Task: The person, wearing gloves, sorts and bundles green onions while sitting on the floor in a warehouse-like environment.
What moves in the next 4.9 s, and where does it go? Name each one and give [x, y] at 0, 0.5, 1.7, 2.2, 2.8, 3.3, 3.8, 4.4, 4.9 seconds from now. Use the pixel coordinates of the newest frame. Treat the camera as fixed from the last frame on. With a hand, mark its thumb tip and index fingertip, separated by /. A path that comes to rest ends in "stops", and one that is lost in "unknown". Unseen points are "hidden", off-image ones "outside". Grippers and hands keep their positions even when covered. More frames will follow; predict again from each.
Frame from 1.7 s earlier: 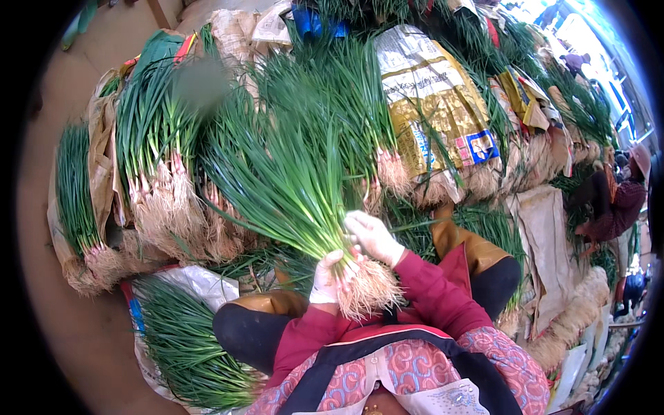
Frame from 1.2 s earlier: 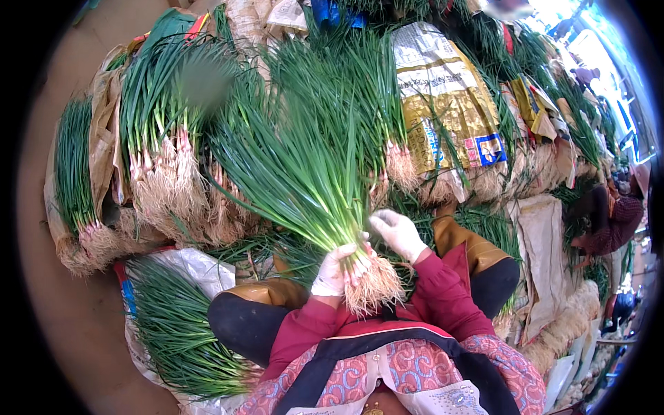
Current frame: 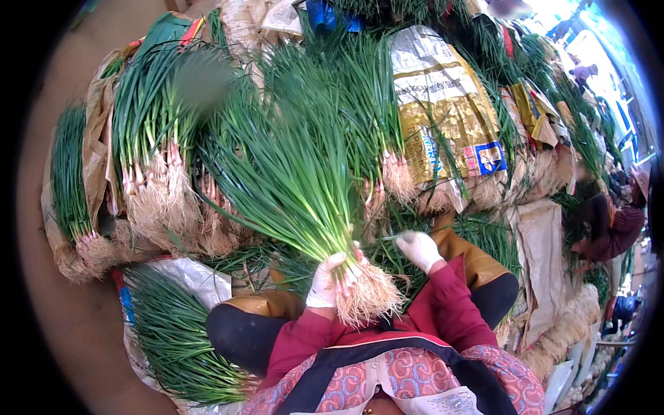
left hand: [343, 256]/[354, 234] [340, 251]/[344, 229] [339, 257]/[350, 243] [338, 263]/[352, 245] [342, 264]/[354, 250] [344, 255]/[359, 233] [349, 255]/[362, 244] [342, 259]/[352, 245] [346, 259]/[361, 238]
right hand: [400, 237]/[401, 236] [387, 165]/[385, 168] [356, 222]/[359, 231] [352, 217]/[346, 223] [370, 229]/[374, 239] [373, 173]/[380, 176] [373, 248]/[377, 252] [370, 229]/[365, 237] [383, 183]/[389, 183]

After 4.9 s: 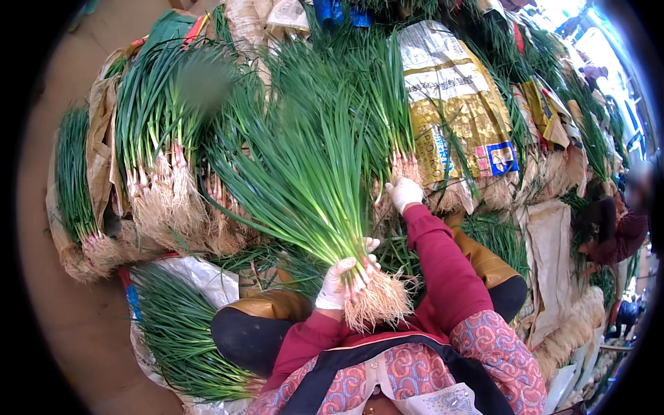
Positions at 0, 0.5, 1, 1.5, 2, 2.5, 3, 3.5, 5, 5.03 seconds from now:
large bunch of green onions: [320, 218] [319, 218] [322, 218] [317, 219] [310, 211] [317, 218] [318, 217] [314, 221] [333, 190] [322, 196]
single thin green onion: hidden hidden hidden hidden hidden hidden [368, 232] [430, 216] hidden hidden
left hand: [350, 263]/[366, 240] [352, 260]/[366, 243] [350, 263]/[364, 246] [347, 264]/[359, 247] [346, 264]/[358, 253] [350, 264]/[363, 244] [353, 261]/[366, 241] [358, 262]/[366, 239] [391, 194]/[407, 193] [392, 199]/[409, 199]
right hand: [387, 182]/[393, 182] [385, 258]/[388, 255] [363, 222]/[359, 225] [364, 232]/[362, 242] [356, 221]/[360, 235] [411, 252]/[418, 247] [373, 226]/[368, 229] [429, 217]/[427, 222] [399, 268]/[393, 263] [399, 270]/[393, 266]

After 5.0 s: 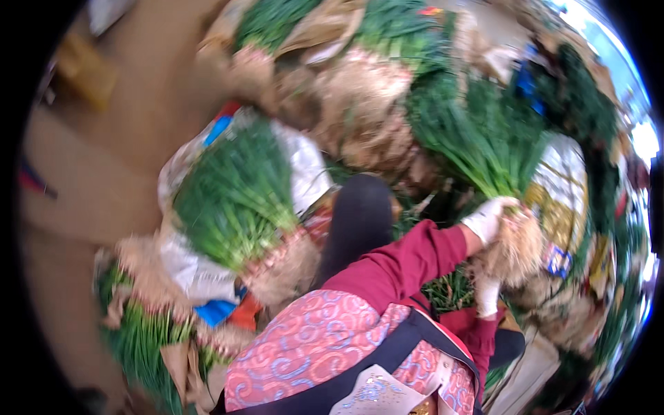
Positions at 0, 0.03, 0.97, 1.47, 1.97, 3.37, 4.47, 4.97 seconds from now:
large bunch of green onions: [493, 171] [490, 166] [242, 197] [249, 213] [272, 181] hidden hidden hidden
small bunch of green onions: hidden hidden hidden hidden hidden hidden [479, 217] [477, 203]
left hand: [515, 199]/[523, 206] [518, 199]/[526, 206] [266, 224]/[274, 221] [275, 248]/[273, 248] [281, 191]/[276, 180] [452, 243]/[454, 239] [458, 239]/[458, 225] [457, 218]/[472, 217]
right hand: [471, 262]/[467, 257] [467, 264]/[464, 260] [439, 241]/[436, 235] [464, 259]/[463, 256] [413, 260]/[416, 254] [467, 244]/[467, 246] [462, 238]/[459, 243] [479, 284]/[478, 287]

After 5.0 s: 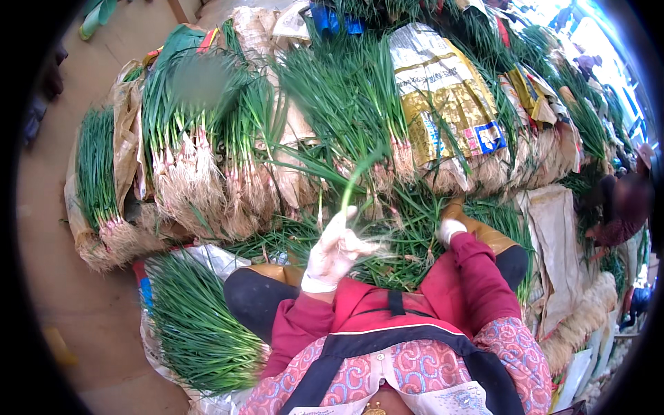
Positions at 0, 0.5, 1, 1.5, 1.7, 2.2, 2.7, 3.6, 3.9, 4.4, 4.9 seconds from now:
small bunch of green onions: [348, 195] [331, 199] [319, 200] [322, 203] [318, 198] [329, 205] [341, 215] [338, 211] [327, 215] [302, 192] [310, 194]
single leafy green onion: [327, 174] [327, 174] [327, 174] [348, 186] [344, 184] [348, 192] hidden hidden hidden hidden hidden
single green onion: hidden hidden hidden hidden hidden hidden hidden hidden hidden [342, 196] [353, 205]
left hand: [339, 230]/[356, 209] [358, 237]/[360, 220] [343, 222]/[344, 210] [346, 224]/[349, 214] [343, 224]/[347, 214] [352, 224]/[355, 219] [359, 233]/[363, 234] [357, 235]/[362, 229] [336, 232]/[343, 233] [326, 223]/[330, 205] [341, 224]/[341, 209]
right hand: [435, 223]/[437, 225] [373, 194]/[377, 197] [383, 231]/[379, 220] [371, 193]/[374, 191] [371, 188]/[371, 192] [372, 224]/[367, 230] [383, 232]/[386, 238] [353, 214]/[351, 220] [358, 219]/[355, 226] [384, 207]/[385, 203] [383, 237]/[388, 235]

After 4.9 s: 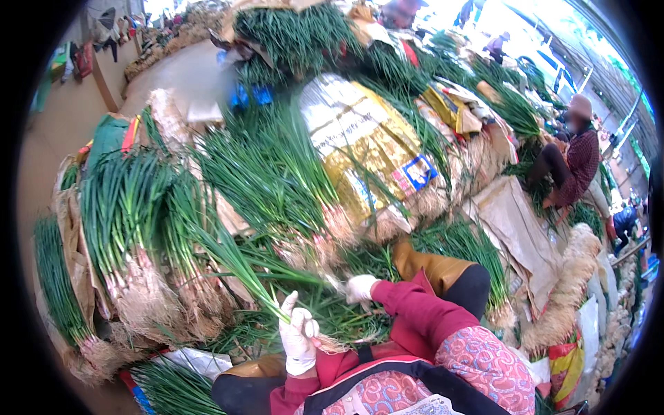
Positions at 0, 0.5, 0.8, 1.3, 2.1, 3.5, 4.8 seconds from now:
small bunch of green onions: [259, 290] [247, 290] [275, 283] [286, 288] [273, 291] [273, 280] [277, 282]
single green onion: [306, 278] [329, 213] [318, 225] [299, 271] hidden hidden hidden
left hand: [298, 312]/[294, 295] [296, 311]/[282, 290] [314, 297]/[311, 284] [322, 297]/[325, 293] [299, 299]/[303, 291] [311, 291]/[312, 283] [311, 300]/[313, 288]
right hand: [344, 299]/[349, 295] [384, 237]/[373, 241] [338, 264]/[338, 265] [312, 270]/[312, 280] [354, 256]/[359, 272] [330, 271]/[333, 272] [366, 305]/[370, 301]

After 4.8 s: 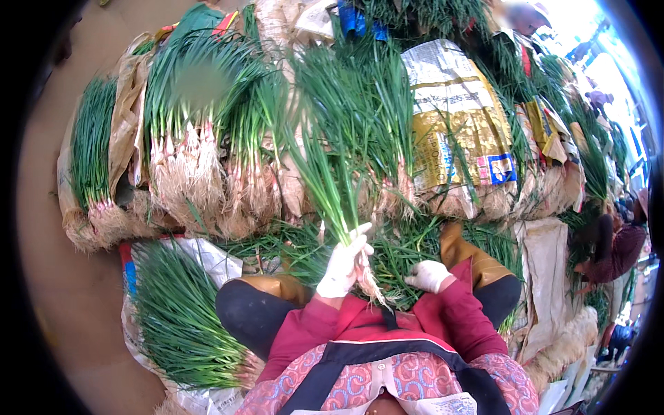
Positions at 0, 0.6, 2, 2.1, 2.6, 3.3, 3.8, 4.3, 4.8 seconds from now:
small bunch of green onions: [335, 207] [336, 206] [348, 217] [346, 214] [347, 213] [340, 210] [350, 213] [342, 214] [344, 213]
left hand: [362, 239]/[366, 228] [359, 235]/[364, 223] [372, 247]/[375, 238] [371, 247]/[375, 238] [367, 243]/[369, 247] [372, 241]/[372, 228] [374, 246]/[370, 241] [373, 249]/[370, 243] [372, 251]/[366, 241]
right hand: [404, 266]/[408, 265] [403, 180]/[398, 187] [375, 227]/[369, 237] [376, 216]/[367, 224] [371, 232]/[370, 241] [402, 202]/[404, 207] [378, 232]/[373, 242] [381, 244]/[380, 243] [377, 226]/[374, 237]

